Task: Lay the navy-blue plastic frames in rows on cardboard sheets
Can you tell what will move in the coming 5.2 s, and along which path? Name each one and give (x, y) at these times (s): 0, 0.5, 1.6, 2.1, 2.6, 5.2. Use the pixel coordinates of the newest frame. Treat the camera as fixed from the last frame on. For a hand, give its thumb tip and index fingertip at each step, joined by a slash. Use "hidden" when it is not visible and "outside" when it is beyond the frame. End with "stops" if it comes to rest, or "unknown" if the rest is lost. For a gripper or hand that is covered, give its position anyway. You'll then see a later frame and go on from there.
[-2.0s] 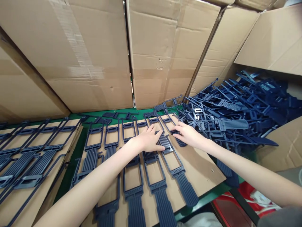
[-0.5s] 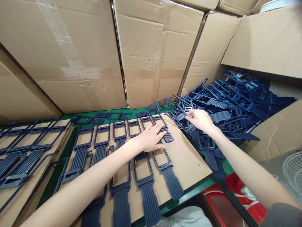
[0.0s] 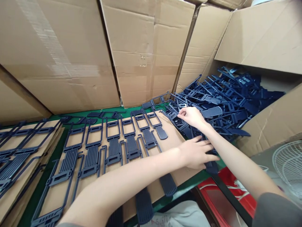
large navy plastic frame with ribbed paddle: hidden (193, 101) (227, 160) (226, 163) (180, 155) (174, 156)
left hand: (206, 167)/(218, 158) (212, 166)/(223, 149) (213, 166)/(216, 151) (184, 158)/(185, 139) (148, 133)/(158, 132) unknown
right hand: (179, 115)/(179, 116) (192, 102)/(193, 102) (227, 153)/(222, 155) (226, 154)/(224, 149) (179, 144)/(177, 140) (175, 121)/(174, 123)

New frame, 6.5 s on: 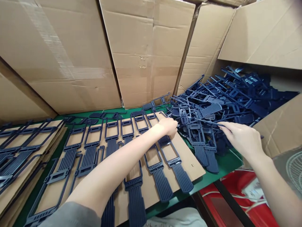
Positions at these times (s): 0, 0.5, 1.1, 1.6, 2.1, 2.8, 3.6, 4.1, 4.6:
small navy plastic frame with ribbed paddle: hidden hidden hidden hidden (203, 118) (194, 116) (198, 120) (202, 118) (208, 108)
left hand: (176, 129)/(174, 125) (204, 138)/(179, 119) (198, 131)/(176, 111) (194, 140)/(189, 118) (186, 124)/(198, 119) (196, 108)/(201, 109) (189, 119)/(200, 118) (199, 111)/(201, 113) (196, 90)/(198, 91)
right hand: (221, 127)/(219, 125) (213, 130)/(212, 127) (206, 132)/(206, 128) (208, 135)/(205, 129) (211, 135)/(207, 130) (211, 134)/(206, 129) (212, 133)/(208, 131) (217, 134)/(214, 132) (218, 134)/(217, 131)

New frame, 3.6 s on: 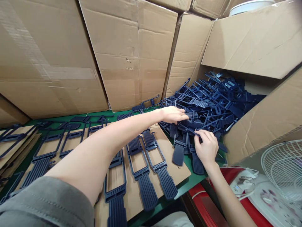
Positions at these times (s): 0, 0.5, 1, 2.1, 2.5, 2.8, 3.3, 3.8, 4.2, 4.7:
small navy plastic frame with ribbed paddle: (184, 123) (187, 121) (192, 111) (108, 103) (106, 116) stops
left hand: (177, 122)/(186, 121) (185, 114)/(187, 116) (181, 93)/(183, 95) (107, 97)/(104, 99) (110, 105)/(111, 102) (148, 118)/(152, 115) (172, 127)/(167, 110) (179, 120)/(172, 111) (177, 125)/(168, 113) (194, 153)/(194, 153)
right hand: (198, 135)/(194, 133) (202, 135)/(199, 134) (203, 136)/(202, 133) (200, 137)/(198, 135) (199, 138)/(196, 135) (199, 137)/(196, 135) (200, 138)/(198, 134) (200, 137)/(198, 134) (199, 137)/(195, 134) (196, 135)/(193, 133)

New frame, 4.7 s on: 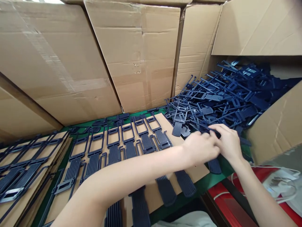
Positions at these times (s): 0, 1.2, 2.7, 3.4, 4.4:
small navy plastic frame with ribbed paddle: hidden hidden (224, 118) (231, 106) (228, 105)
left hand: (211, 150)/(211, 150) (213, 165)/(219, 159) (195, 116)/(192, 96) (221, 108)/(222, 111) (234, 122)/(230, 109)
right hand: (212, 131)/(207, 129) (214, 117)/(213, 116) (234, 120)/(234, 118) (247, 100)/(245, 99) (245, 102)/(241, 96)

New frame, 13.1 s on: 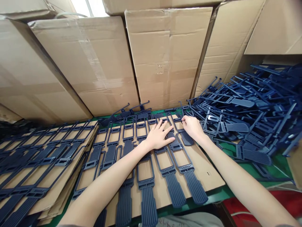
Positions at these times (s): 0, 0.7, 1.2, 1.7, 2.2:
right hand: (184, 122)/(181, 121) (177, 125)/(176, 125) (176, 126)/(173, 125) (176, 125)/(173, 124) (180, 118)/(178, 117)

